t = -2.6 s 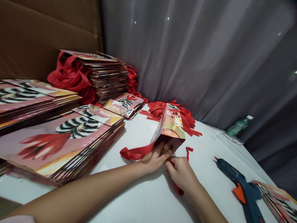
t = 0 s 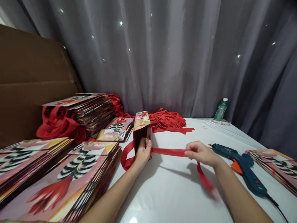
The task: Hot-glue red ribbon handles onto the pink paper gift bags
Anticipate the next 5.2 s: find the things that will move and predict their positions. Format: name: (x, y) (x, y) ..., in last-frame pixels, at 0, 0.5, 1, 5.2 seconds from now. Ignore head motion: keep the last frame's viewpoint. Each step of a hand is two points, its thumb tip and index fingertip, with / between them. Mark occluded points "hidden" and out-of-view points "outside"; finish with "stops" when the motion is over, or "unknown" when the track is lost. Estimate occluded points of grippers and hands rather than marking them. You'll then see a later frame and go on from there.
pink paper gift bag: (142, 129) (148, 129) (150, 131) (152, 134)
red ribbon handle: (181, 153) (197, 148) (171, 177) (173, 173)
left hand: (151, 139)/(150, 144) (156, 143)/(153, 147) (152, 145)/(152, 140) (163, 146)/(159, 148)
right hand: (183, 155)/(190, 160) (238, 137)/(224, 144) (172, 157)/(175, 154) unknown

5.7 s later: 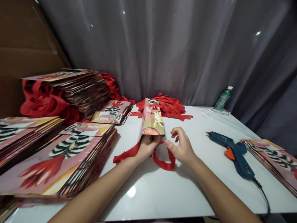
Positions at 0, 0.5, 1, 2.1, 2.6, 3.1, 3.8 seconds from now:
pink paper gift bag: (152, 121) (151, 122) (155, 123) (154, 125) (156, 124) (156, 123) (162, 126)
red ribbon handle: (166, 166) (167, 164) (162, 163) (160, 162) (154, 158) (158, 162) (159, 172)
left hand: (162, 134)/(161, 129) (164, 138)/(163, 135) (160, 131)/(158, 135) (137, 142)/(137, 129) (154, 149)/(157, 149) (146, 142)/(153, 138) (154, 149)/(157, 145)
right hand: (165, 142)/(167, 139) (166, 136)/(167, 144) (172, 140)/(168, 132) (175, 139)/(171, 134) (162, 146)/(156, 145) (168, 142)/(164, 141) (173, 147)/(171, 151)

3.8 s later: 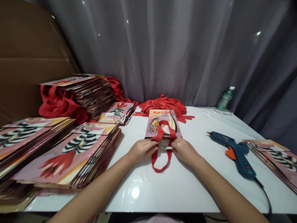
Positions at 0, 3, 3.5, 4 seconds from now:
red ribbon handle: (161, 170) (159, 183) stops
left hand: (156, 147)/(158, 144) (154, 143)/(157, 131) (153, 142)/(156, 129) (153, 145)/(157, 131)

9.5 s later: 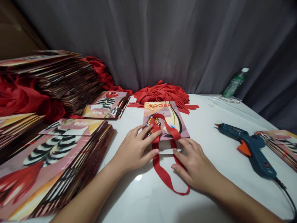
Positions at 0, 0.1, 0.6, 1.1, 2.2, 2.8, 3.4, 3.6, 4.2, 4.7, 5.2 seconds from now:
blue hot glue gun: (250, 144) (250, 144) (250, 144) (250, 144) (250, 144) (250, 144) (245, 137) (252, 133) (234, 149) (211, 171) (189, 159)
right hand: (174, 163)/(173, 152) (174, 163)/(173, 152) (175, 164)/(174, 152) (171, 161)/(171, 148) (166, 152)/(172, 149) (215, 144)/(221, 156) (237, 146)/(247, 151) (244, 143)/(247, 146) unknown

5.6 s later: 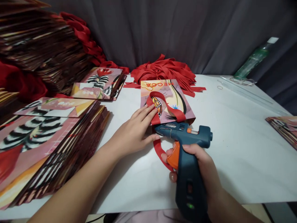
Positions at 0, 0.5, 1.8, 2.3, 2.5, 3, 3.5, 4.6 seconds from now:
blue hot glue gun: (187, 146) (187, 138) (195, 139) (208, 145) (208, 147) (199, 154) (188, 160) (187, 146)
left hand: (160, 135)/(158, 109) (162, 136)/(159, 108) (162, 136)/(159, 107) (162, 136)/(158, 108) (161, 136)/(157, 108) (160, 137)/(156, 110) (159, 138)/(157, 111) (144, 133)/(154, 111)
right hand: (183, 143)/(166, 156) (177, 137)/(167, 142) (185, 138)/(180, 142) (196, 132)/(189, 144) (195, 139)/(192, 149) (185, 153)/(190, 159) (185, 163)/(194, 166) (185, 159)/(182, 155)

